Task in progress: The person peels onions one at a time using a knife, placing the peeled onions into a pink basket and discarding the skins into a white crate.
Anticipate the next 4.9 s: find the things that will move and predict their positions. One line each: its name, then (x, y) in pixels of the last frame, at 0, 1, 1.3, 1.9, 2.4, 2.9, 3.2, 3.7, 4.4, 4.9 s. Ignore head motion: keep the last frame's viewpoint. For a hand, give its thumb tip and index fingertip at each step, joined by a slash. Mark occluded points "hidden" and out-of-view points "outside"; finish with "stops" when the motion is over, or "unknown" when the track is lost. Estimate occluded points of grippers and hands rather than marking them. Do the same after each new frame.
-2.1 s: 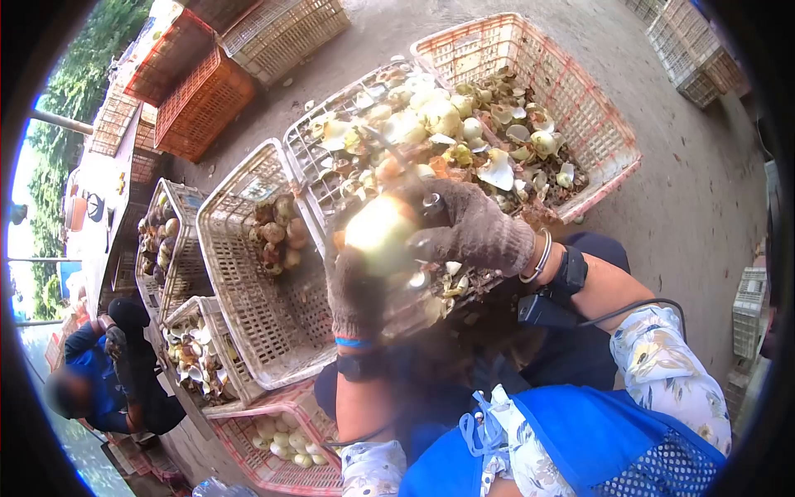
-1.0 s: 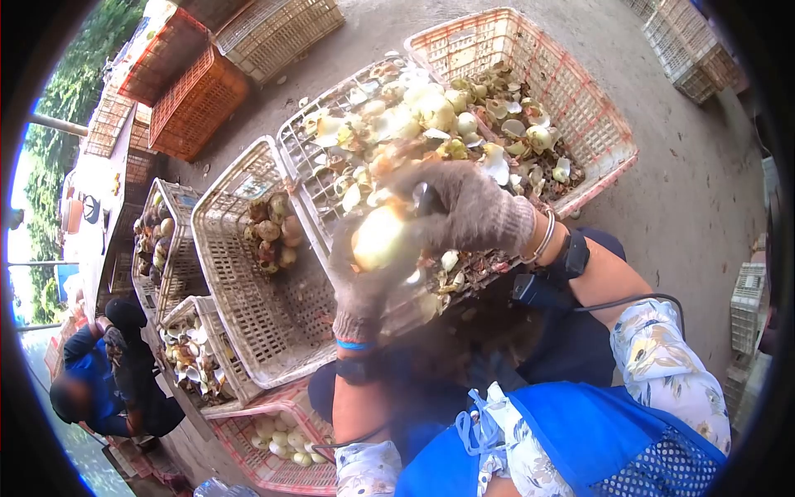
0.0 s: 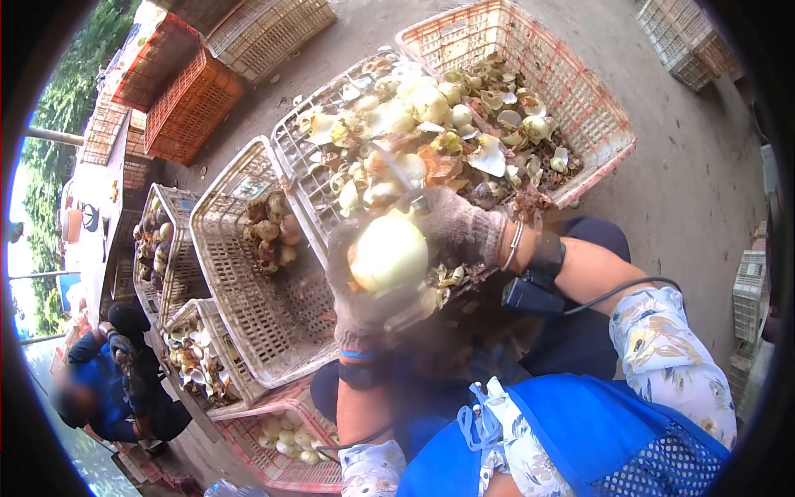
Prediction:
pale yellow-green onion: (389, 253) (356, 252) (368, 242) (366, 243) (385, 228) (345, 230) (316, 239) stops
curved knife: (402, 176) (389, 157) (397, 170) (410, 130) (408, 161) (384, 191) (376, 251) (377, 232) (380, 255) (386, 235)
left hand: (414, 276)/(366, 223) (331, 276)/(328, 215) (355, 261)/(350, 208) (384, 258)/(347, 209) (335, 230)/(319, 213) (365, 255)/(340, 225) (282, 265)/(313, 218) (306, 263)/(316, 230) (331, 257)/(321, 226) (334, 255)/(304, 219)
right hand: (397, 231)/(386, 208) (396, 201)/(403, 158) (392, 240)/(384, 211) (408, 172)/(415, 141) (414, 226)/(383, 208) (384, 249)/(372, 217) (407, 255)/(392, 224) (406, 245)/(398, 229) (415, 259)/(413, 243) (413, 252)/(410, 237)

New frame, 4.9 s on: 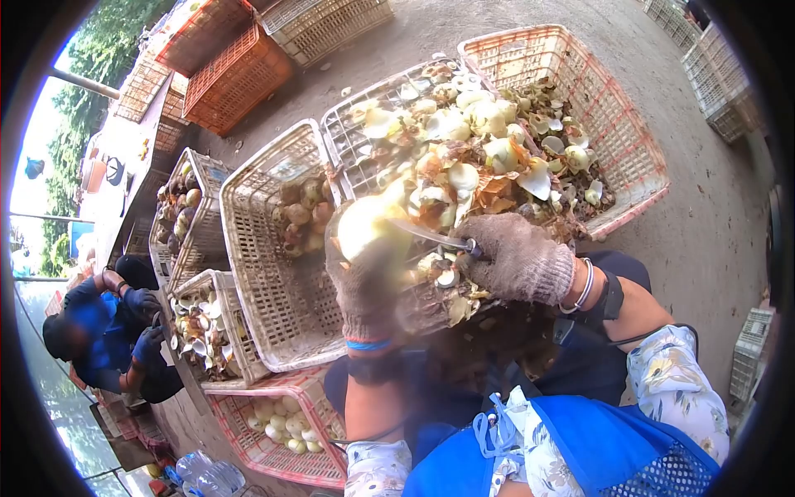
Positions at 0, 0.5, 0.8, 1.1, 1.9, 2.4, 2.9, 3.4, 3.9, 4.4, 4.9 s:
pale yellow-green onion: (373, 231) (416, 250) (312, 262) (231, 411) (314, 453) stops
curved knife: (441, 239) (513, 139) (508, 151) (470, 169) (405, 308) (511, 196) hidden hidden hidden (540, 146) (472, 158)
pile of onion skins: (455, 147) (455, 147) (455, 147) (455, 147) (455, 147) (455, 147) (474, 152) (485, 129) (555, 135) stops
left hand: (390, 249)/(359, 208) (448, 265)/(404, 213) (264, 310)/(320, 232) (222, 444)/(232, 398) (285, 305)/(327, 253) (361, 301)/(452, 213) (351, 274)/(385, 241) (340, 268)/(360, 249) (342, 269)/(361, 251) (249, 268)/(264, 259) (345, 198)/(336, 199)
right hand: (465, 259)/(463, 244) (486, 186)/(482, 163) (482, 173)/(490, 155) (459, 204)/(466, 184) (444, 318)/(430, 286) (536, 225)/(536, 208) (431, 254)/(429, 243) (502, 160)/(508, 161) (482, 252)/(462, 233) (551, 175)/(555, 152) (494, 181)/(482, 152)

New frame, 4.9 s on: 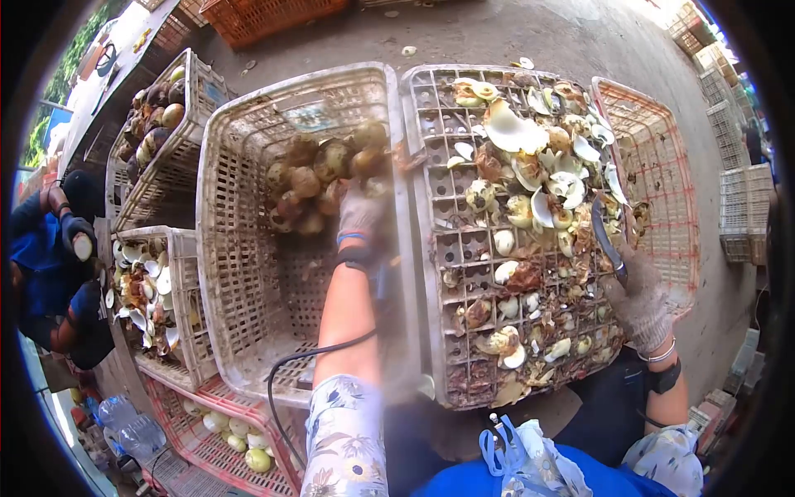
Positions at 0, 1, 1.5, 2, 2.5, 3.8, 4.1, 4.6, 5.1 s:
curved knife: (606, 242) (601, 256) (620, 344) (625, 403) (620, 385) (610, 323) (646, 326) (687, 323) (664, 285)
brown-skinned onion: hidden (356, 198) (410, 357) (516, 322) (584, 339) (552, 325) (581, 349) (583, 358) (627, 399)
left hand: (386, 190)/(369, 184) (351, 201)/(358, 183) (277, 428)/(391, 355) (521, 367)/(508, 298) (588, 385)/(577, 293) (558, 349)/(552, 332) (574, 379)/(575, 363) (578, 389)/(585, 347) (613, 415)/(658, 362)
right hand: (617, 281)/(624, 245) (608, 299)/(617, 266) (616, 384)/(624, 340) (622, 424)/(646, 387) (620, 406)/(638, 371) (607, 380)/(597, 362) (627, 373)/(635, 329) (657, 383)/(653, 368) (661, 320)/(634, 327)

